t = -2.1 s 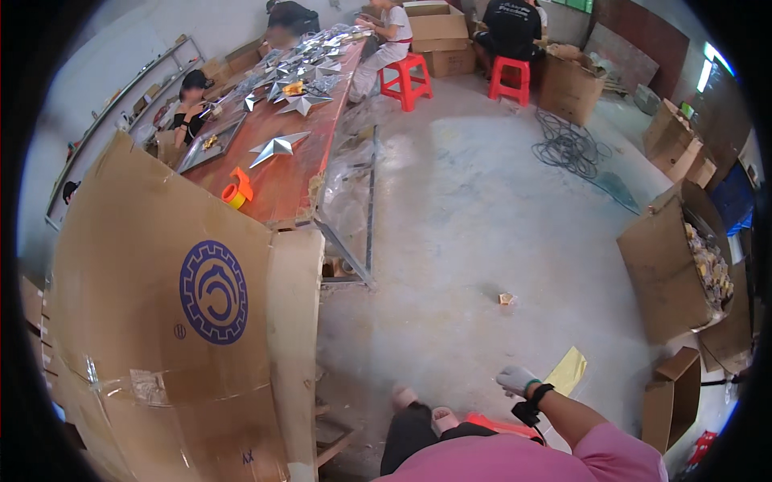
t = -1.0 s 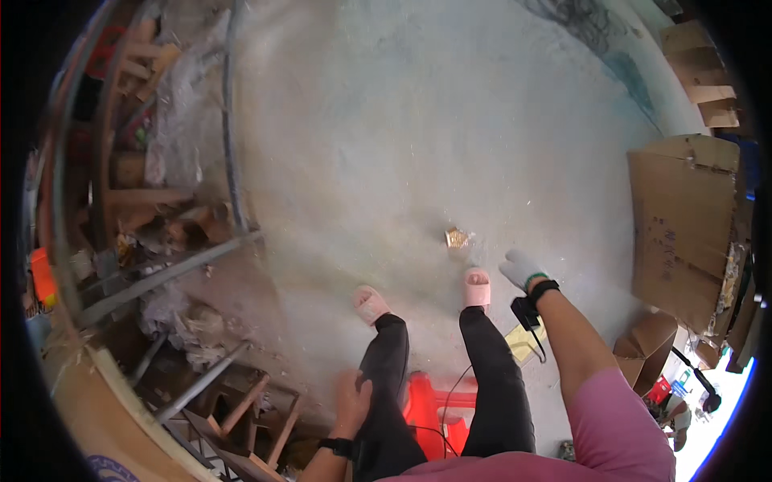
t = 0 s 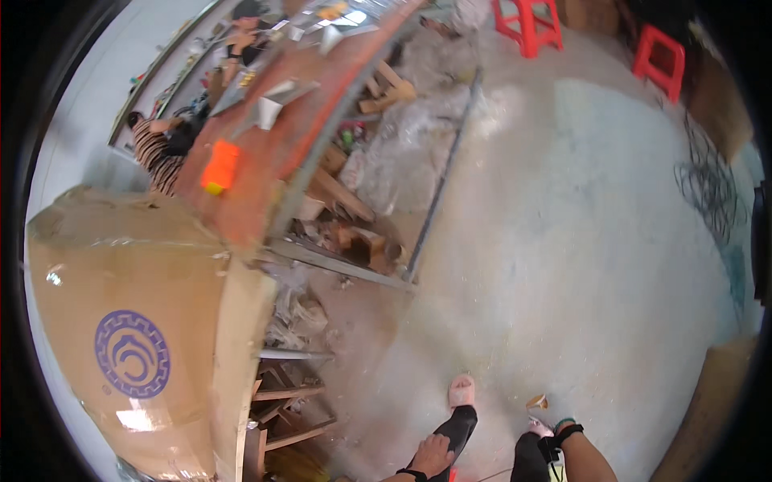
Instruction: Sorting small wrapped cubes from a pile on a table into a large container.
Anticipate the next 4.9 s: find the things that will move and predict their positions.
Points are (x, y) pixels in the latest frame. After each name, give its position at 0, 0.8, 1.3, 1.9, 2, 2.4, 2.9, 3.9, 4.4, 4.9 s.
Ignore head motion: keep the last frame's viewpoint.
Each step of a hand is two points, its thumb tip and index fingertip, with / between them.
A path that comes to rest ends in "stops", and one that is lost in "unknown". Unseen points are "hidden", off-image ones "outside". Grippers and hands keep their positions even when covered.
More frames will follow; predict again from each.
gold house-shaped ornament: (538, 402) outside outside outside outside outside outside outside outside outside
left hand: (452, 454)/(447, 442) (447, 477)/(434, 444) outside outside outside outside outside outside outside outside
right hand: (533, 411)/(544, 405) (428, 467)/(431, 455) (465, 467)/(471, 473) outside outside outside outside outside outside outside

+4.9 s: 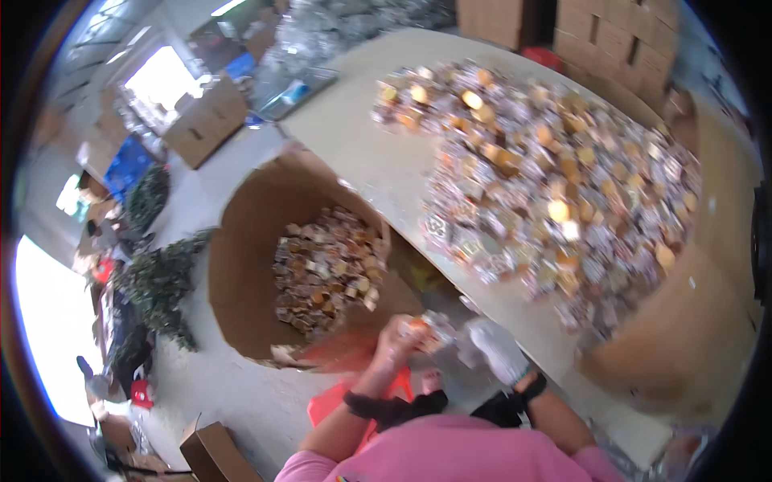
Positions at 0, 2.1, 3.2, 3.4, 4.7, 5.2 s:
gold house-shaped ornament: hidden (470, 243) (470, 243) (470, 243) (487, 186) (476, 206)
left hand: (423, 328)/(420, 323) (426, 242)/(440, 212) (386, 203)/(399, 211) (383, 218)/(373, 199) (486, 198)/(493, 195) (468, 190)/(476, 195)
right hand: (475, 334)/(469, 335) (502, 244)/(499, 245) (481, 201)/(477, 221) (518, 214)/(514, 214) (513, 223)/(501, 227) (491, 219)/(496, 231)

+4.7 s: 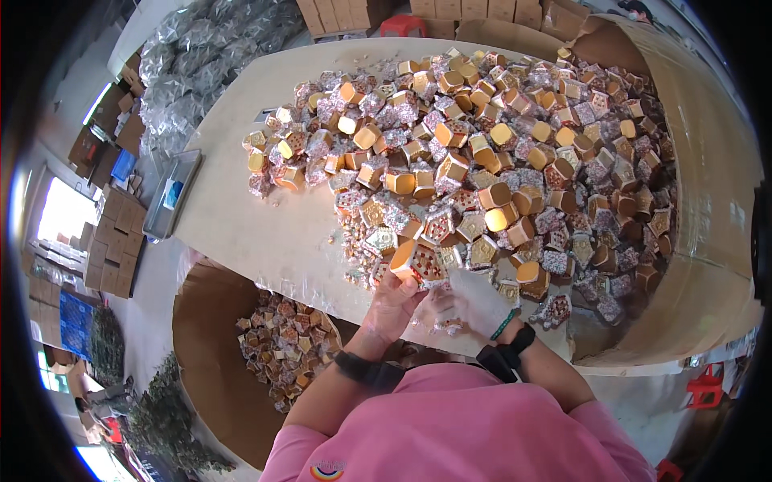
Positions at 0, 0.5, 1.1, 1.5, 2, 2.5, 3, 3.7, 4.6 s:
gold house-shaped ornament: (408, 260) (406, 283) (394, 307) (318, 335) hidden hidden hidden hidden hidden
gold house-shaped ornament: (378, 274) (378, 274) (378, 274) (378, 274) (371, 270) (365, 267) (390, 290) (330, 318) hidden
gold house-shaped ornament: (446, 311) (446, 311) (446, 311) (446, 311) (446, 311) (446, 311) (446, 311) (446, 311) (428, 281)
left hand: (413, 278)/(417, 254) (387, 266)/(398, 263) (391, 284)/(402, 283) (304, 319)/(315, 319) (402, 284)/(397, 242) (394, 274)/(369, 245) (407, 305)/(393, 264) (317, 306)/(329, 304) (409, 278)/(423, 270)
right hand: (453, 277)/(441, 282) (429, 295)/(439, 295) (404, 332)/(424, 315) (403, 307)/(413, 303) (523, 217)/(525, 206) (542, 210)/(543, 201) (413, 300)/(430, 281) (428, 263)/(426, 269) (471, 302)/(473, 314)

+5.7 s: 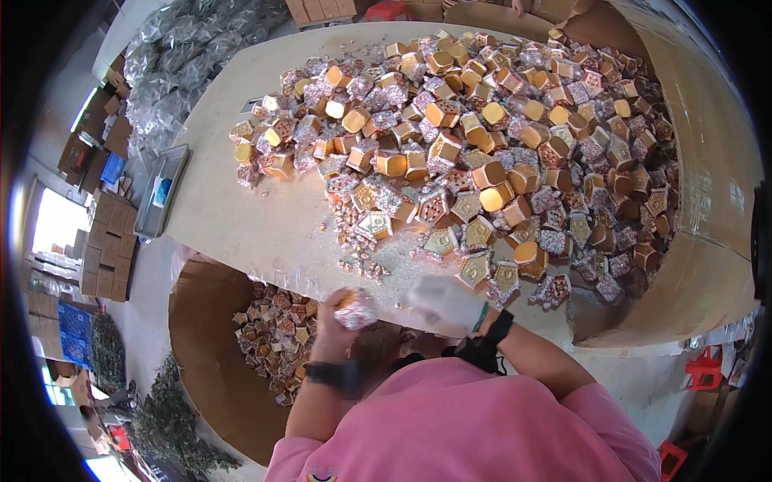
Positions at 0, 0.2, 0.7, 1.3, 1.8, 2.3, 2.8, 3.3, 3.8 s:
gold house-shaped ornament: (355, 310) (282, 325) hidden hidden hidden hidden hidden hidden hidden
gold house-shaped ornament: (440, 242) (440, 242) (426, 247) (407, 252) (399, 281) (373, 304) (278, 338) hidden hidden
left hand: (341, 292)/(352, 291) (264, 318)/(259, 319) (443, 261)/(439, 231) (391, 263)/(404, 243) (377, 259)/(390, 260) (360, 285)/(378, 286) (252, 323)/(236, 323) (476, 283)/(458, 266) (455, 293)/(449, 264)
right hand: (413, 301)/(416, 299) (473, 250)/(471, 258) (542, 223)/(549, 211) (452, 256)/(445, 279) (409, 303)/(415, 301) (386, 324)/(394, 319) (472, 240)/(467, 241) (537, 235)/(544, 224) (526, 258)/(524, 256)

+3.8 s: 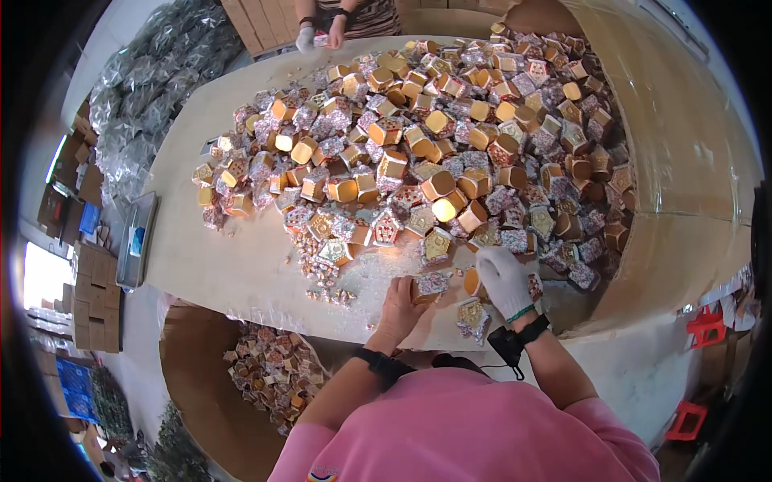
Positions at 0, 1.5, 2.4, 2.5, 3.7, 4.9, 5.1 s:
gold house-shaped ornament: (429, 286) (258, 350) hidden hidden hidden hidden hidden
gold house-shaped ornament: (473, 318) hidden (472, 322) (470, 322) (387, 313) (324, 463) (326, 463)
left hand: (424, 306)/(413, 278) (286, 350)/(276, 346) (467, 330)/(470, 307) (464, 330)/(469, 309) (375, 289)/(388, 292) (307, 419)/(312, 419) (308, 422)/(314, 420)
right hand: (485, 261)/(483, 259) (391, 273)/(387, 276) (482, 327)/(487, 329) (477, 330)/(481, 332) (404, 330)/(417, 315) (335, 446)/(340, 436) (334, 438)/(341, 432)

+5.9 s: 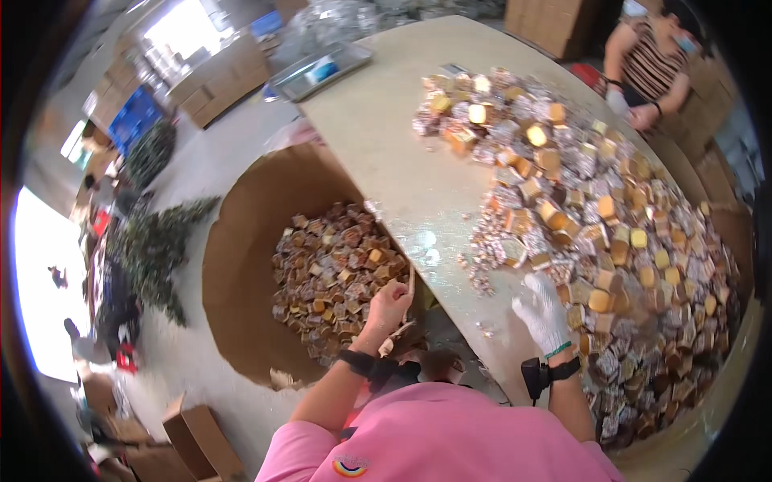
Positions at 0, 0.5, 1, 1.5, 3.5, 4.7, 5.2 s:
gold house-shaped ornament: (585, 399) (585, 399) (585, 399) (585, 399) (585, 399) (533, 331) (513, 324)
left hand: (406, 298)/(401, 291) (482, 291)/(487, 283) (513, 338)/(521, 331) (551, 367)/(568, 349) (420, 279)/(435, 284) (528, 322)/(542, 325) (498, 296)/(514, 307)
right hand: (522, 300)/(530, 282) (567, 359)/(564, 354) (573, 398)/(570, 393) (542, 417)/(541, 413) (525, 388)/(526, 386) (540, 380)/(536, 394) (512, 342)/(509, 344)

